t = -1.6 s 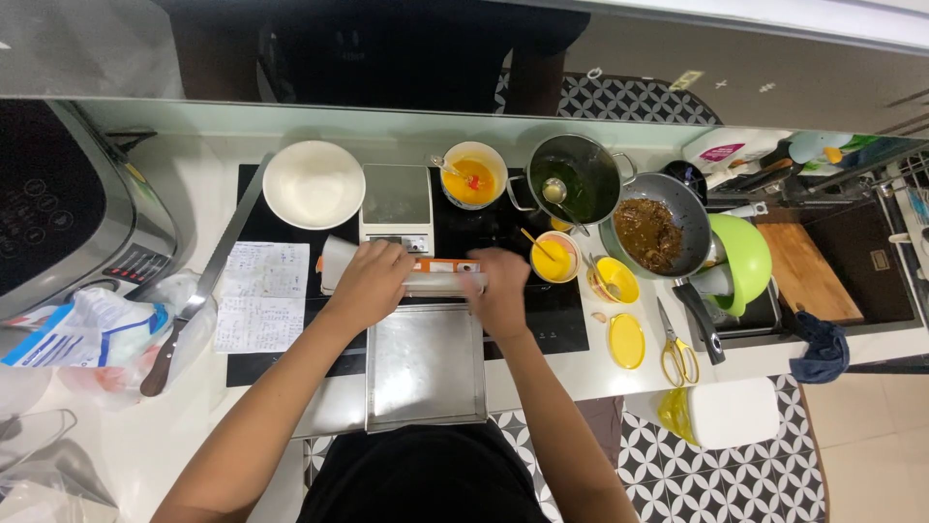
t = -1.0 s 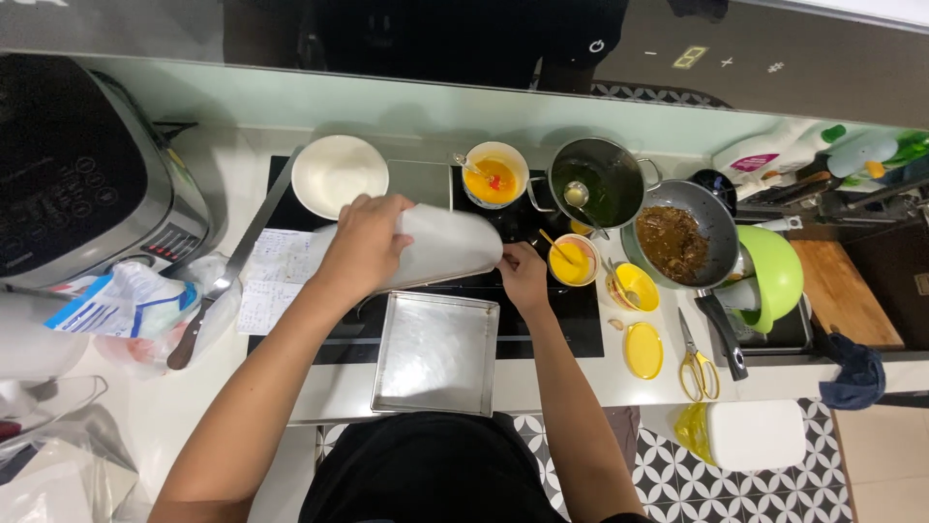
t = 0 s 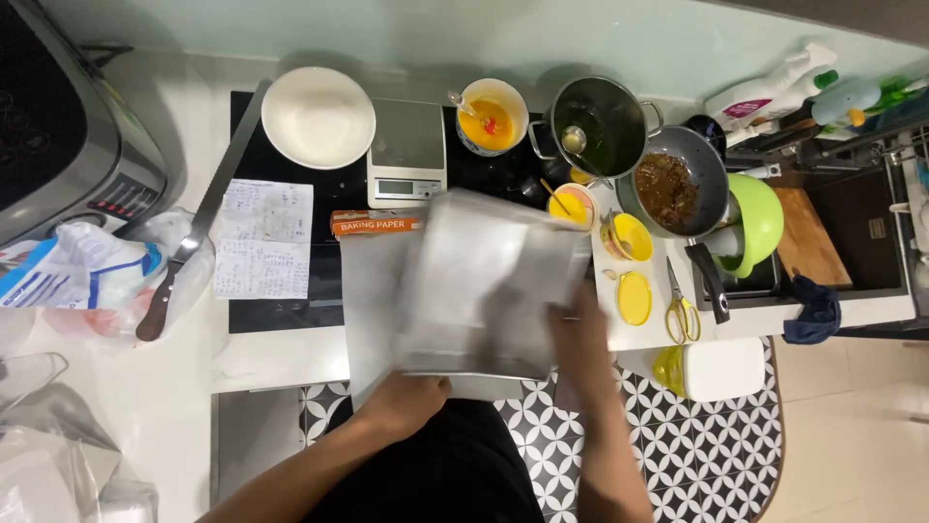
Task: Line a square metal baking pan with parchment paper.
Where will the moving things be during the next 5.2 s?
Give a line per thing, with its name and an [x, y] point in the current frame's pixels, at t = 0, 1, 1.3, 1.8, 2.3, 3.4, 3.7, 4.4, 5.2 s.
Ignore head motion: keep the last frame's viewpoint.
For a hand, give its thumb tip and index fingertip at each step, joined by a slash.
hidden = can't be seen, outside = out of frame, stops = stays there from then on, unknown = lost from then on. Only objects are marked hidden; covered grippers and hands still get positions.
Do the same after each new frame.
orange baking paper box: [417, 222] [417, 222] [417, 222] [417, 222] [417, 222] [417, 222] [417, 222] [417, 222] [437, 229]
square metal baking pan: [491, 286] [450, 308] [450, 308] [450, 308] [450, 308] [450, 308] [406, 305] [401, 260] [423, 312]
sheet of parchment paper: [399, 317] [438, 305] [437, 309] [439, 310] [435, 311] [438, 307] [437, 306] [457, 266] [444, 313]
left hand: [436, 401]/[432, 391] [438, 387]/[445, 370] [436, 386]/[445, 368] [330, 331]/[322, 320] [279, 337]/[278, 310] [412, 381]/[392, 333] [423, 377]/[437, 336] [397, 315]/[404, 296] [439, 390]/[449, 362]
right hand: [555, 309]/[568, 298] [484, 381]/[484, 358] [494, 375]/[489, 364] [503, 362]/[504, 355] [499, 370]/[499, 362] [516, 334]/[514, 314] [488, 331]/[476, 310] [502, 330]/[501, 311] [459, 243]/[456, 226]

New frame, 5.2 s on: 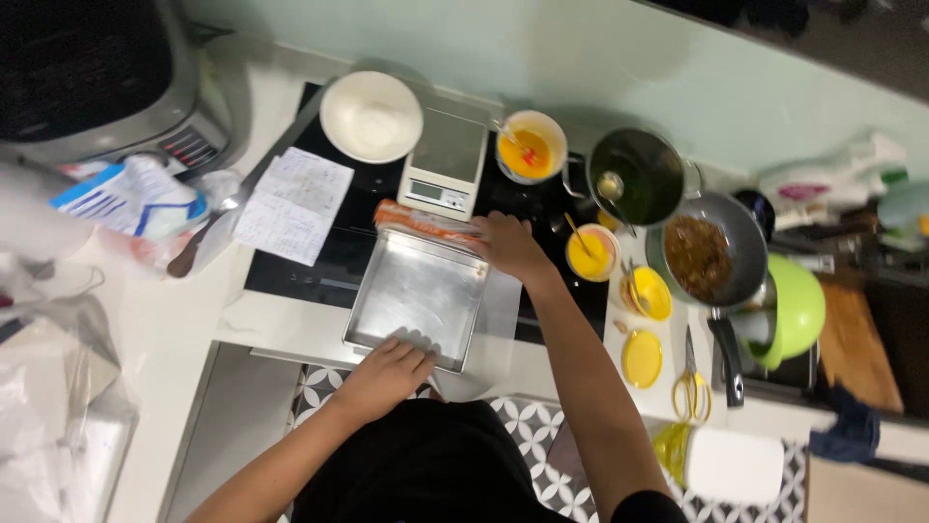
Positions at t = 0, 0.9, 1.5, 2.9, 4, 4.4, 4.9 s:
orange baking paper box: [453, 230] [443, 203] [450, 227] [450, 207] [477, 215] stops
square metal baking pan: [418, 298] [408, 296] [418, 309] [431, 307] [449, 306] stops
sheet of parchment paper: [440, 307] [412, 299] [421, 310] [430, 308] [446, 304] stops
left hand: [417, 379]/[432, 354] [378, 387]/[382, 370] [365, 395]/[375, 370] [404, 383]/[403, 363] [316, 302]/[291, 274] stops
right hand: [470, 245]/[471, 230] [462, 225]/[470, 193] [462, 337]/[497, 294] [469, 229]/[471, 206] [495, 239]/[501, 212] stops

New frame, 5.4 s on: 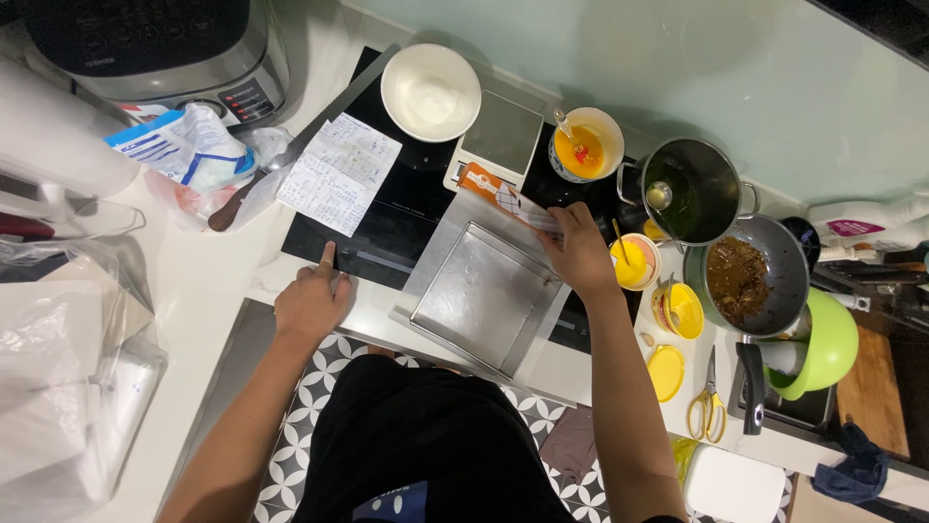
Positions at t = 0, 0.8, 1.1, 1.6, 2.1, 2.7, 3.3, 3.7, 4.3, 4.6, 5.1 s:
orange baking paper box: [525, 208] [526, 211] [525, 211] [526, 215] [545, 208] [541, 211] [527, 235] stops
square metal baking pan: [485, 298] [485, 298] [485, 298] [495, 298] [514, 298] [512, 305] [524, 302] [525, 303] stops
sheet of parchment paper: [480, 295] [480, 295] [480, 295] [484, 295] [488, 288] [495, 294] [513, 312] stops
left hand: [346, 278]/[328, 245] [331, 251]/[327, 226] [318, 238]/[318, 227] [448, 317]/[433, 278] [433, 325]/[429, 314] [429, 312]/[422, 308] [378, 299]/[356, 280] [350, 282]/[325, 245] [345, 279]/[329, 241] [345, 282]/[330, 243] [347, 288]/[331, 248]
right hand: [541, 237]/[551, 209] [541, 239]/[551, 213] [542, 240]/[551, 214] [543, 241]/[553, 214] [556, 236]/[565, 212] [542, 235]/[556, 208] [472, 319]/[458, 309] [469, 317]/[459, 310] [471, 315]/[462, 310] [473, 315]/[464, 310] [476, 316]/[460, 303]

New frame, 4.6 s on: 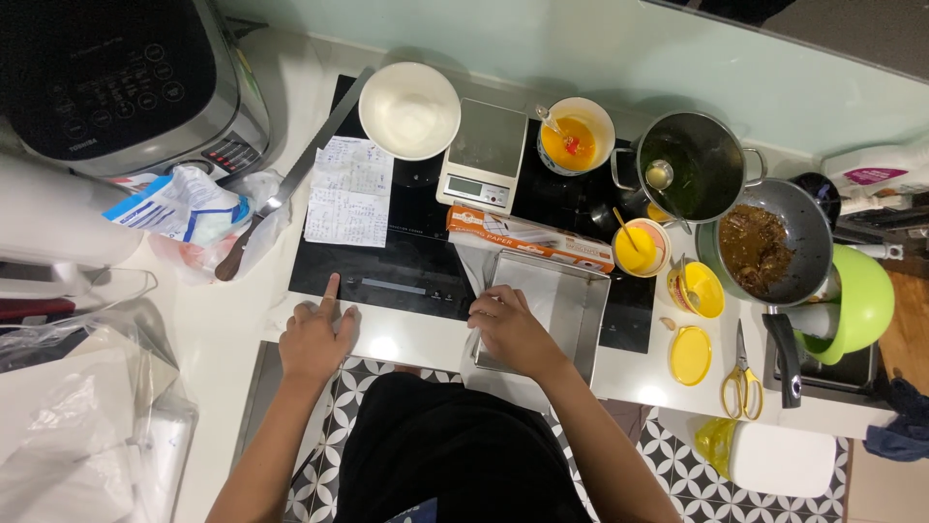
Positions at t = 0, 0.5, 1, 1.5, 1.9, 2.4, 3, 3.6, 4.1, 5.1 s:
orange baking paper box: [530, 240] [530, 240] [521, 244] [535, 234] [535, 234] [535, 234] [535, 234] [504, 241] [494, 210] [481, 205]
square metal baking pan: [541, 315] [540, 316] [533, 316] [522, 294] [489, 314] [479, 313] [488, 315] [485, 315] [472, 315] [479, 319]
sheet of parchment paper: [528, 321] [529, 323] [513, 319] [486, 293] [482, 311] [479, 318] [475, 316] [476, 316] [468, 301] [453, 297]
left hand: [354, 314]/[335, 277] [357, 320]/[336, 282] [467, 361]/[459, 353] [430, 364]/[420, 343] [444, 398]/[457, 372] [448, 398]/[461, 373] [451, 391]/[455, 375] [444, 392]/[450, 382] [442, 401]/[443, 392] [439, 398]/[446, 387]
right hand: [484, 332]/[474, 328] [487, 332]/[470, 322] [543, 268]/[543, 225] [562, 262]/[596, 249] [533, 339]/[542, 336] [524, 340]/[533, 333] [538, 329]/[543, 329] [531, 256]/[528, 216] [540, 222]/[534, 200] [523, 198]/[525, 192]

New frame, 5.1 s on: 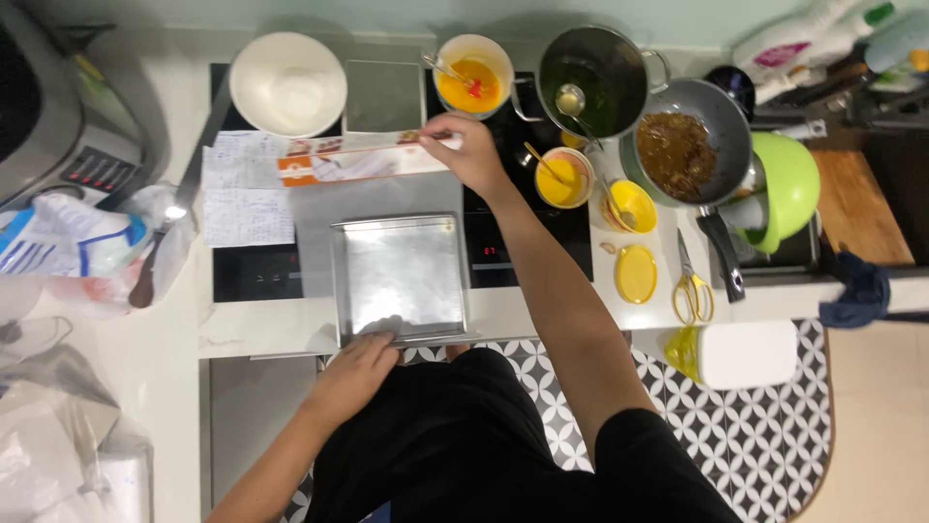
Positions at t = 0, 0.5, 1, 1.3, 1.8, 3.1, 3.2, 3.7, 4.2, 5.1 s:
orange baking paper box: [369, 158] [394, 157] [398, 159] [395, 159] [387, 164] [387, 164] [387, 164] [387, 164] [383, 146] [379, 139]
sheet of parchment paper: [383, 263] [397, 262] [398, 269] [401, 268] [403, 273] [388, 272] stops
yellow-handled scissors: [690, 282] [690, 282] [690, 282] [690, 282] [690, 282] [691, 298] [657, 298] [316, 264] [211, 206] [257, 174]
left hand: [385, 366]/[390, 354] [378, 362]/[385, 343] [373, 367]/[380, 356] [379, 363]/[388, 348] [379, 363]/[385, 341] [442, 339]/[442, 327] [472, 339]/[475, 325] [346, 294]/[340, 274] [214, 230]/[226, 215] [254, 201]/[266, 191]
right hand: [422, 143]/[423, 136] [453, 148]/[454, 141] [455, 147]/[455, 138] [450, 152]/[454, 133] [449, 315]/[467, 304] [676, 287]/[685, 291] [650, 291]/[652, 286] [370, 225]/[371, 199] [369, 170]/[354, 121] [365, 163]/[353, 110]

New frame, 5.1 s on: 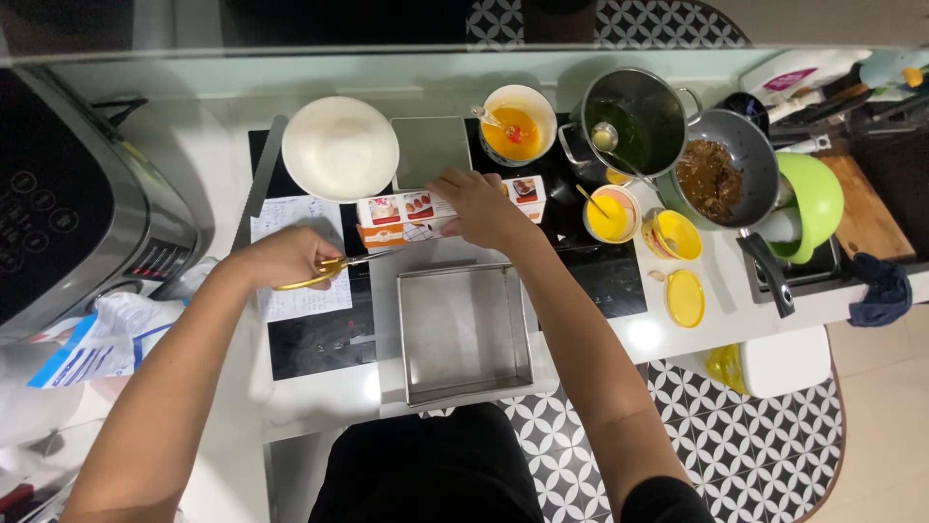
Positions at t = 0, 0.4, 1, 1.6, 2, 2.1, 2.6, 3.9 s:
orange baking paper box: [451, 212] [452, 216] [455, 218] [458, 222] [457, 222] [456, 222] [447, 221] [488, 192]
yellow-handled scissors: [343, 264] [369, 265] [399, 272] [427, 287] [444, 283] [445, 282] [460, 276] [506, 289]
left hand: [329, 287]/[337, 274] [355, 286]/[360, 271] [384, 287]/[373, 279] [400, 294]/[382, 288] [414, 298]/[399, 287] [416, 293]/[401, 285] [432, 293]/[420, 276] [467, 301]/[453, 287]
right hand: [441, 237]/[427, 189] [444, 239]/[429, 186] [449, 239]/[432, 193] [450, 239]/[432, 199] [448, 237]/[431, 200] [448, 238]/[431, 201] [441, 234]/[424, 197] [498, 193]/[487, 148]

